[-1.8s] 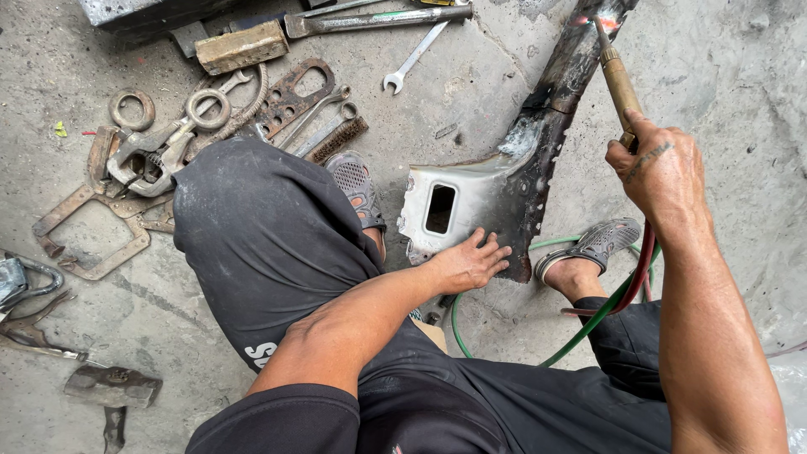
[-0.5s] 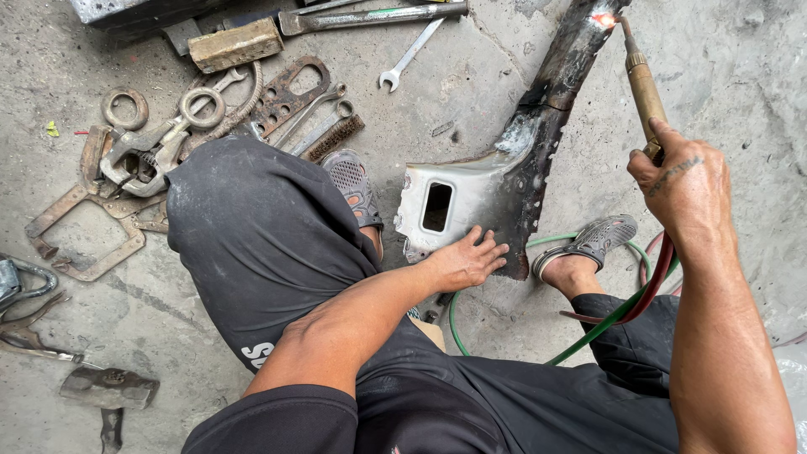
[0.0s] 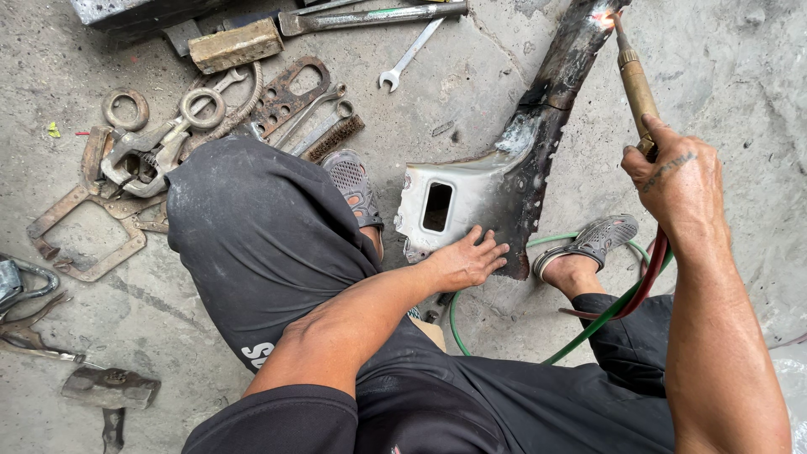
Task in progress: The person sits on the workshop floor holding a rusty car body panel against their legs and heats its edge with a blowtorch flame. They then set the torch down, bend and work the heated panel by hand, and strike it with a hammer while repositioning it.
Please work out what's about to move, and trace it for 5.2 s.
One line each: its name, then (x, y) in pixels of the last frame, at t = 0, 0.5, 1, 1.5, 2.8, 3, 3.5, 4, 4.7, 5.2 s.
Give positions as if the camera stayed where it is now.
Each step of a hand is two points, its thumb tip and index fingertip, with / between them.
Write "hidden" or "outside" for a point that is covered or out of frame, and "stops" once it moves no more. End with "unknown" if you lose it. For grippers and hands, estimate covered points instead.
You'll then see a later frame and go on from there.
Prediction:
brass gas blowtorch: (638, 91) (623, 80) (622, 73) (618, 73) (621, 73) (623, 74) (613, 73) (605, 72) (611, 76) (617, 84)
right hand: (630, 155)/(649, 120) (623, 145)/(637, 109) (628, 133)/(632, 98) (623, 129)/(627, 96) (628, 134)/(633, 97) (632, 133)/(636, 102) (621, 130)/(625, 97) (610, 127)/(614, 94) (616, 134)/(620, 100) (620, 150)/(631, 113)

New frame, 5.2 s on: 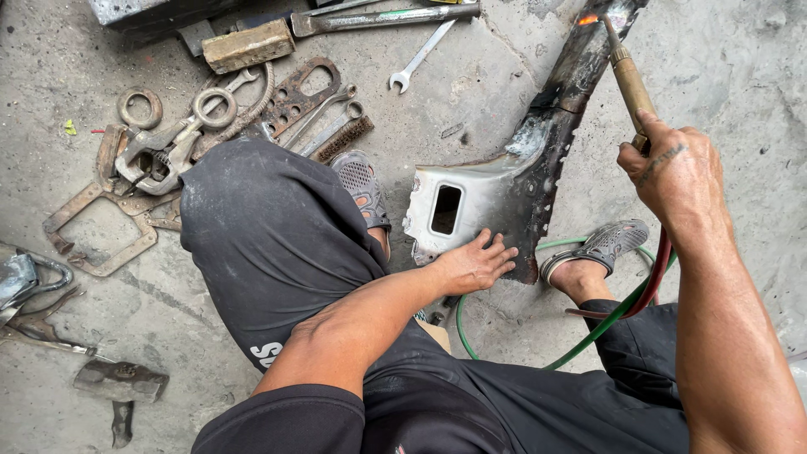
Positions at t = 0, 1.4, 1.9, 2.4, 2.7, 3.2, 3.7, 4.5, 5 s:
brass gas blowtorch: (630, 87) (649, 100) (640, 96) (653, 101) (652, 102) (703, 135) (609, 182) (616, 182) (605, 184)
rusty car body panel: (536, 145) (534, 144) (533, 143) (534, 143) (533, 143) (531, 142) (520, 141) (501, 139) (502, 134)
left hand: (489, 275)/(511, 258) (485, 270)/(509, 256) (485, 271)/(509, 256) (485, 271)/(509, 255) (484, 270)/(508, 255) (479, 268)/(504, 254) (460, 264)/(488, 252) (436, 255)/(468, 249) (434, 250)/(469, 245)
right hand: (632, 154)/(644, 117) (639, 166)/(655, 131) (633, 161)/(648, 126) (636, 170)/(659, 137) (634, 169)/(659, 135) (661, 206)/(675, 190) (601, 221)/(593, 206) (574, 217)/(585, 200) (559, 213)/(566, 195)

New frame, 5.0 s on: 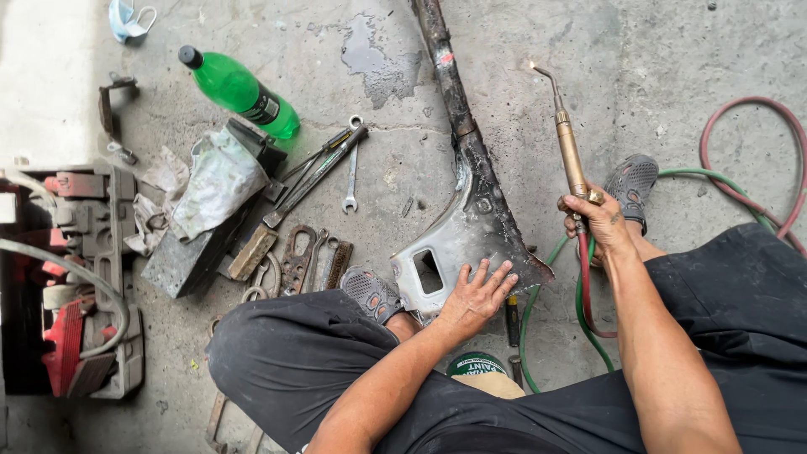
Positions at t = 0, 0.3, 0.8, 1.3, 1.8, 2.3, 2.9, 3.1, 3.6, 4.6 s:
brass gas blowtorch: (569, 151) (561, 158) (554, 173) stops
rusty car body panel: (473, 172) (463, 192) (468, 176) (480, 167) (479, 170) (481, 163) (479, 159) (478, 157) (477, 158) (463, 149)
left hand: (490, 298)/(515, 274) (468, 302)/(495, 277) (484, 307)/(505, 283) (505, 292)/(523, 269) (498, 287)/(519, 265) (497, 285)/(523, 262) (428, 252)/(411, 261) (426, 248)/(408, 263) (412, 247)/(394, 261) (401, 230)/(387, 248)
right hand: (566, 197)/(568, 175) (566, 186)/(556, 173) (563, 195)/(574, 190) (516, 225)/(528, 229) (512, 217)/(524, 222) (517, 220)/(529, 230) (514, 214)/(528, 225) (516, 213)/(528, 222) (507, 218)/(521, 230) (501, 193)/(515, 206)

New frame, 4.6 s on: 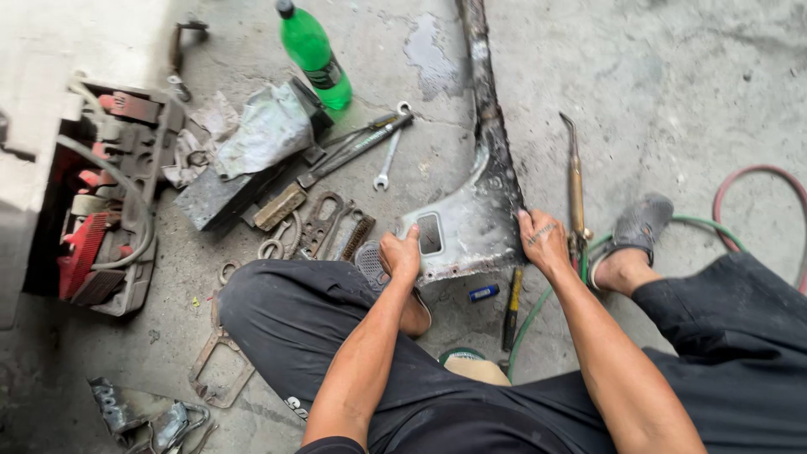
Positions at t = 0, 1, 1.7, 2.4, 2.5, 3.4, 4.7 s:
rusty car body panel: (493, 159) (533, 108) (487, 134) (495, 151) (495, 151) (490, 156) (494, 159)
left hand: (418, 222)/(399, 238) (486, 195)/(464, 185) (516, 210)/(495, 192) (574, 251)/(545, 230) (575, 250)/(547, 232) (554, 241)/(504, 217) (541, 250)/(514, 237)
right hand: (521, 207)/(530, 223) (619, 141)/(634, 156) (577, 187)/(577, 208) (564, 216)/(558, 212) (563, 217)/(557, 213) (557, 223)/(550, 217) (568, 245)/(561, 244)

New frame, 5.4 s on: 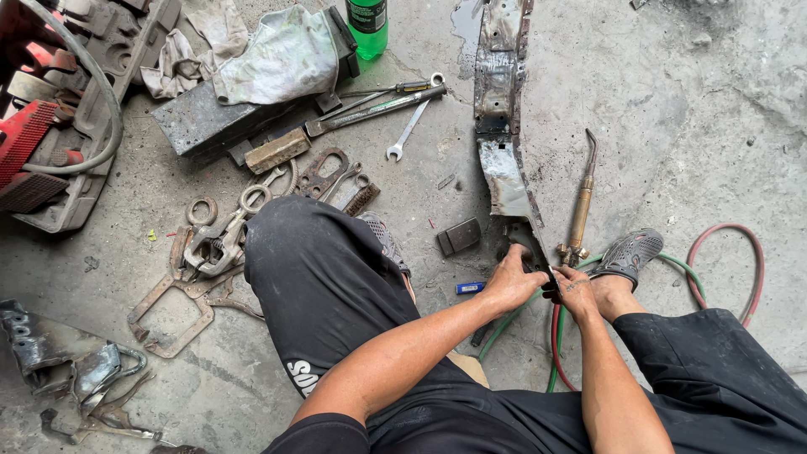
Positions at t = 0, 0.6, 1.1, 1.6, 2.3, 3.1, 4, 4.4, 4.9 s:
rusty car body panel: (502, 156) (493, 157) (485, 160) (486, 161) (480, 160) (484, 151) (491, 159) stops
left hand: (545, 277)/(526, 253) (583, 318)/(578, 334) unknown
right hand: (547, 261)/(538, 261) (543, 259)/(541, 263) (533, 268)/(526, 265) (538, 287)/(532, 270) (511, 279)/(522, 271) (517, 278)/(527, 274) (529, 289)/(539, 273) (538, 290)/(546, 283) (536, 298)/(543, 285)

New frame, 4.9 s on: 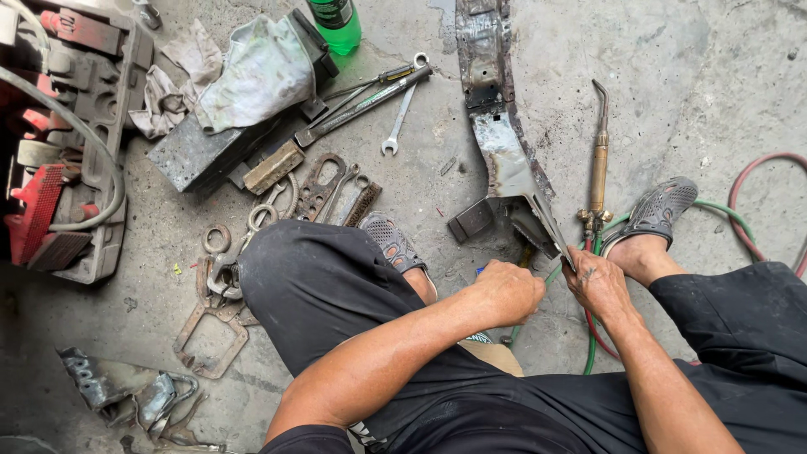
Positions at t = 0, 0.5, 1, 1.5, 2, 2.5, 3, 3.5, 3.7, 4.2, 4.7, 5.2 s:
rusty car body panel: (498, 132) (490, 132) (488, 135) (490, 133) (486, 133) (481, 126) (467, 111) (486, 78) (493, 68) (474, 76) (470, 86) (494, 73)
left hand: (531, 312)/(527, 296) (521, 304)/(516, 288) (529, 300)/(516, 275) (555, 281)/(531, 259) (538, 261)/(519, 254) (475, 233)/(473, 235) (411, 196)/(414, 202) (310, 135)/(320, 141) (304, 151)/(323, 153) (304, 163)/(316, 168) (300, 159)/(314, 164) (303, 152)/(322, 160)
right hand: (565, 266)/(570, 251) (557, 271)/(561, 256) (550, 273)/(555, 254) (551, 277)/(557, 254) (541, 265)/(545, 257) (504, 261)/(510, 236) (516, 207)/(504, 208) (526, 172)/(509, 180) (527, 157)/(509, 165) (507, 164)/(486, 174) (502, 165)/(479, 179) (527, 158)/(500, 162)

